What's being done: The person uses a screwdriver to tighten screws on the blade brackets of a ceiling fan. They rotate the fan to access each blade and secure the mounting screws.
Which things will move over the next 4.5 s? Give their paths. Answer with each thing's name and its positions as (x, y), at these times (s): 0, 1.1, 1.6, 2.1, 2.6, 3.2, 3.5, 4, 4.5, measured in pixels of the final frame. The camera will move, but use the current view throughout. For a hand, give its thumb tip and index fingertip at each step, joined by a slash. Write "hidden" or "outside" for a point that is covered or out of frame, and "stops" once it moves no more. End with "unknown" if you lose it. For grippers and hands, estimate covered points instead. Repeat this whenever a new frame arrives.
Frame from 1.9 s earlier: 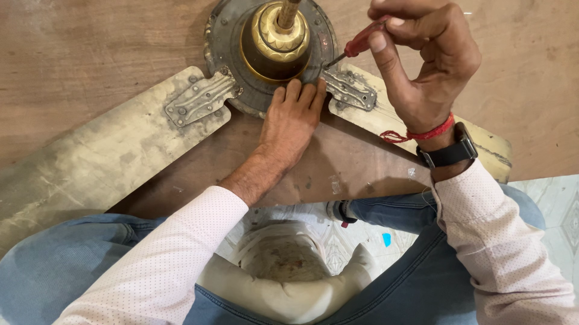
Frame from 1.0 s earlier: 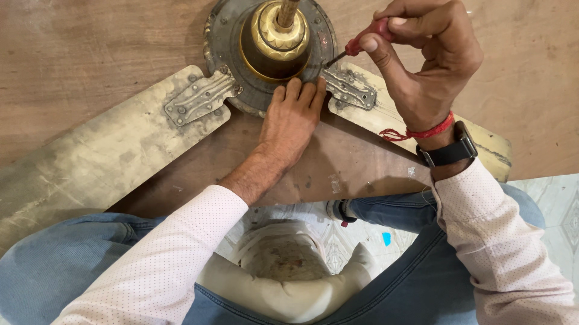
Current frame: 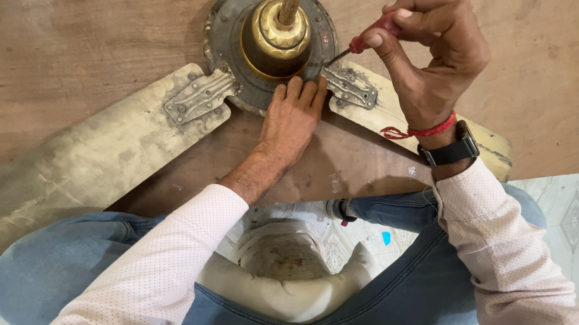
right hand: (376, 26)/(403, 18) (378, 23)/(399, 21) (379, 23)/(401, 15) (383, 23)/(400, 19) (387, 21)/(401, 20) (387, 23)/(400, 21) (382, 24)/(398, 21) (387, 25)/(401, 21) (378, 25)/(403, 20)

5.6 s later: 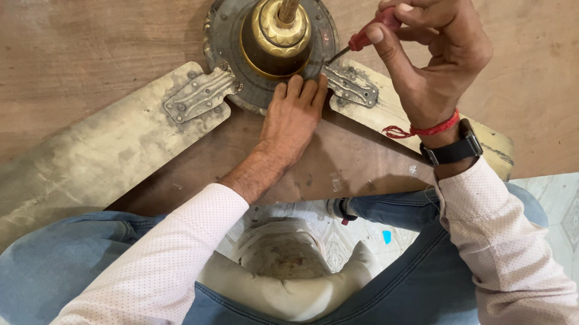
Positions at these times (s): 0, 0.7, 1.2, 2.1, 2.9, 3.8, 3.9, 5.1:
red-handled screwdriver: (360, 40) (361, 38) (361, 38) (362, 35) (376, 30) (395, 35) (395, 35) (386, 21)
small metal screw: (327, 63) (328, 62) (328, 62) (326, 63) (327, 62) (337, 59) (335, 57) (331, 48)
left hand: (306, 111)/(320, 75) (304, 110)/(319, 74) (305, 109)/(319, 74) (306, 110)/(318, 74) (297, 125)/(320, 72) (298, 112)/(315, 81) (299, 109)/(314, 80) (293, 101)/(314, 68)
right hand: (376, 24)/(403, 17) (379, 23)/(407, 22) (380, 21)/(403, 19) (386, 20)/(406, 17) (393, 14)/(411, 8) (405, 11)/outside (404, 11)/outside outside

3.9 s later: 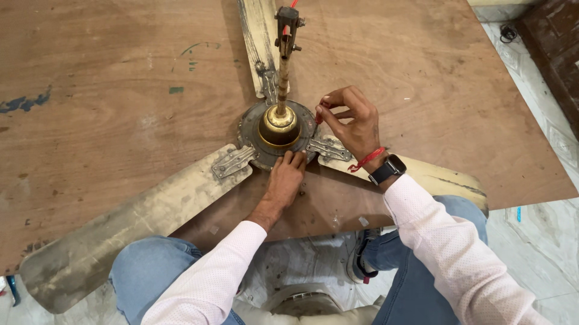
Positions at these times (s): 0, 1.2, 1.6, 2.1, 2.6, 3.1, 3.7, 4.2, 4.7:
red-handled screwdriver: (319, 117) (317, 112) (317, 110) (317, 109) (314, 109) (317, 108) (318, 109) (317, 108) (327, 104)
right hand: (321, 107)/(326, 98) (319, 101)/(324, 92) (320, 103)/(322, 88) (320, 99)/(327, 90) (320, 101)/(322, 89) (322, 97)/(330, 90) (322, 97)/(329, 89) (322, 99)/(328, 88) (337, 91)/(341, 75)

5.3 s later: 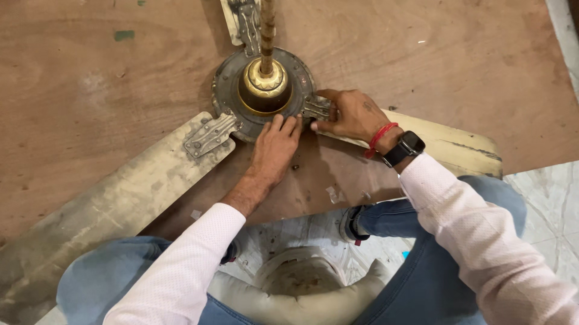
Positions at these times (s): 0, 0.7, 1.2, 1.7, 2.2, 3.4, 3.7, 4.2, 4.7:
cream fan blade with metal bracket: (414, 132) (407, 135) (405, 136) (402, 136) (400, 134) (397, 129) (395, 127) (393, 123) (384, 117)
left hand: (286, 145)/(297, 114) (283, 156)/(293, 123) (281, 157)/(293, 123) (283, 154)/(293, 122) (282, 155)/(294, 124) (281, 156)/(294, 125) (284, 155)/(294, 124) stops
right hand: (316, 128)/(319, 93) (325, 152)/(327, 99) (325, 151)/(329, 101) (325, 152)/(328, 97) (326, 151)/(327, 103) (329, 152)/(329, 99) (327, 152)/(329, 97) (327, 152)/(329, 98) (314, 145)/(325, 107)

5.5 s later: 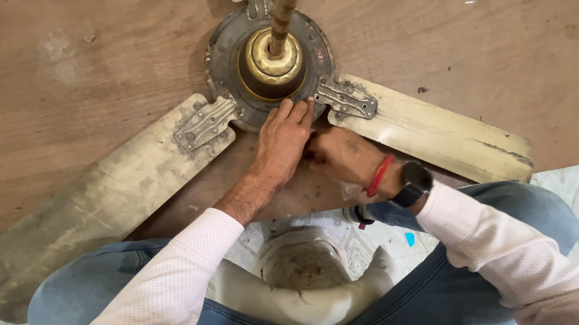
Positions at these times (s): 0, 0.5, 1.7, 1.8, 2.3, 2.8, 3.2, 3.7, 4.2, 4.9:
red-handled screwdriver: hidden hidden hidden hidden hidden (394, 66) (382, 57) (365, 59) (360, 62) (358, 62)
small metal screw: (317, 123) (326, 97) (316, 94) (316, 94) (316, 93) (317, 90) stops
right hand: (316, 163)/(312, 156) (334, 101)/(326, 88) (323, 98)/(320, 87) (321, 97)/(320, 87) (321, 94)/(326, 85) (344, 46)/(350, 51) (407, 28)/(404, 3) (391, 27)/(386, 22) (384, 27)/(379, 29) (381, 29)/(375, 30)

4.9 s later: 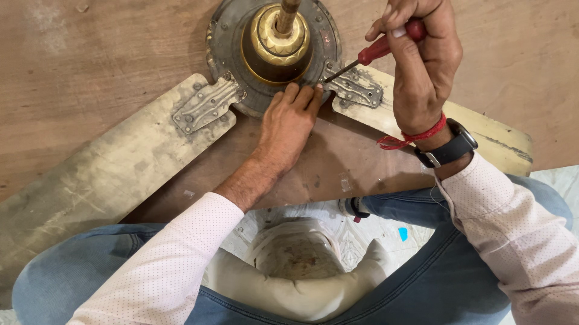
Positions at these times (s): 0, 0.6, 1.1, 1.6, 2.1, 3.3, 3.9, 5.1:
red-handled screwdriver: (373, 52) (360, 56) (349, 51) (350, 49) (353, 50) (360, 47) (375, 43) (378, 42)
small metal screw: (322, 82) (324, 81) (322, 81) (322, 81) (323, 81) (325, 77) (331, 73) (333, 66)
left hand: (299, 116)/(316, 88) (305, 112)/(318, 85) (300, 112)/(316, 85) (300, 115)/(316, 85) (300, 113)/(315, 85) (306, 106)/(318, 83) (286, 116)/(311, 86) (233, 129)/(184, 36)
right hand: (399, 20)/(393, 20) (372, 47)/(368, 32) (348, 46)/(361, 20) (360, 34)/(371, 1) (366, 33)/(383, 19) (378, 26)/(394, 11) (395, 14)/outside (399, 21)/outside

